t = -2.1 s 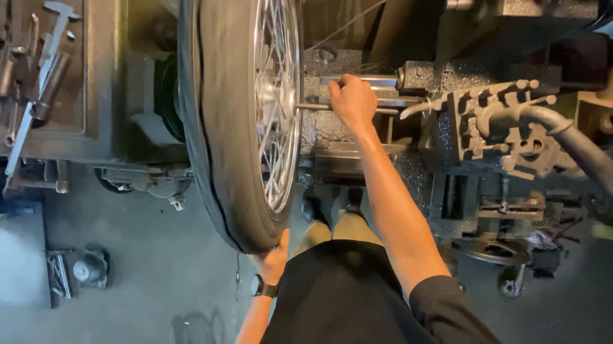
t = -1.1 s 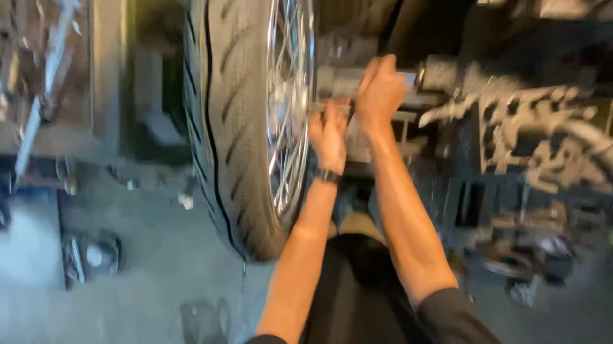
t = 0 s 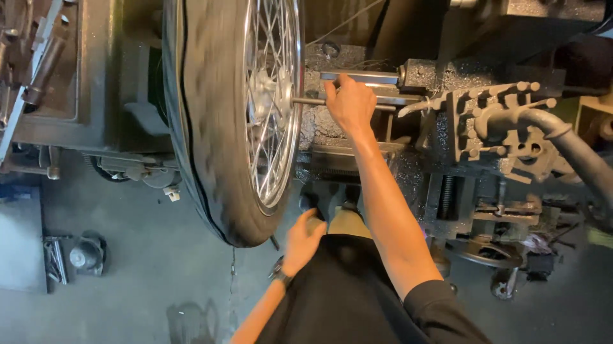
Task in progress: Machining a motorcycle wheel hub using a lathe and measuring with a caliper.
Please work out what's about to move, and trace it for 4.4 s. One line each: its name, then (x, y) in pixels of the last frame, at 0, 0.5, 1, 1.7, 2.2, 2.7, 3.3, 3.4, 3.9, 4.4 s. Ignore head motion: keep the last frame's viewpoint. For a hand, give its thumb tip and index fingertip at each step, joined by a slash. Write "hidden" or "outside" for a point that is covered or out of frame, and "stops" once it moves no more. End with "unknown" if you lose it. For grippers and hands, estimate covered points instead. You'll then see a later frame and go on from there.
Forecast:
left hand: (321, 218)/(311, 204) (320, 103)/(324, 104) (338, 141)/(337, 127) (277, 233)/(255, 227) (315, 101)/(315, 94) (314, 98)/(317, 106) (256, 203)/(180, 170) (244, 185)/(171, 156) (300, 232)/(285, 222) (320, 100)/(323, 95)
right hand: (325, 82)/(336, 87) (351, 46)/(354, 52) (338, 69)/(345, 75) (336, 81)/(343, 83) (343, 50)/(345, 53) (350, 45)/(352, 50) (323, 78)/(335, 88) (325, 80)/(335, 86) (336, 71)/(341, 74) (348, 59)/(349, 61)

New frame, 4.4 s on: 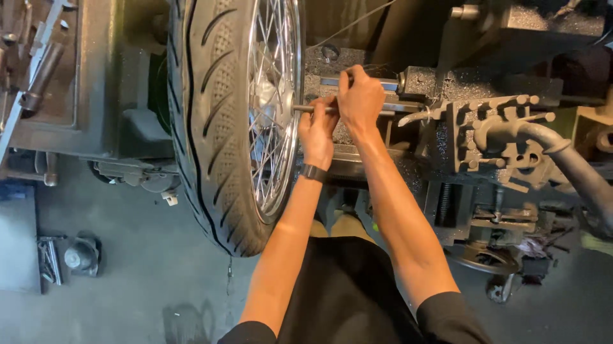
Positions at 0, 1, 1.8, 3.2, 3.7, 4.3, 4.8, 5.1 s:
spoked motorcycle wheel with tire: (238, 103) (231, 117) (232, 107) (232, 107) (232, 107) (232, 107) (231, 104) (214, 105)
long thin metal rod: (343, 111) (340, 119) (340, 108) (331, 216) (339, 220) (367, 186) (348, 197) (347, 195)
left hand: (319, 105)/(322, 100) (251, 211)/(176, 183) (314, 115)/(317, 105) (333, 219)/(330, 220) (342, 223)/(340, 223) (384, 204)/(375, 189) (259, 227)/(195, 230) (265, 247)/(237, 238)
right hand: (347, 65)/(349, 67) (335, 88)/(341, 92) (333, 85)/(340, 88) (338, 149)/(332, 142) (336, 131)/(331, 112) (356, 216)/(353, 210) (341, 213)/(352, 222) (340, 210)/(352, 220)

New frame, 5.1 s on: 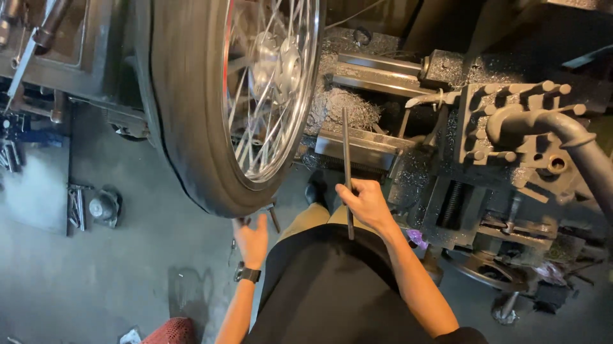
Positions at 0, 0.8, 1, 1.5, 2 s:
spoked motorcycle wheel with tire: (235, 69) (236, 75) (241, 82) (235, 122) (235, 122)
long thin metal rod: (348, 174) (350, 176) (357, 175) (370, 205) (347, 234)
left hand: (260, 213)/(235, 200) (225, 134)/(167, 114) (234, 183)/(180, 163) (346, 243)/(339, 227) (350, 235)/(351, 233)
right hand: (337, 187)/(349, 200) (342, 189)/(350, 200) (346, 189)/(353, 198) (365, 225)/(368, 223) (366, 240)/(365, 231)

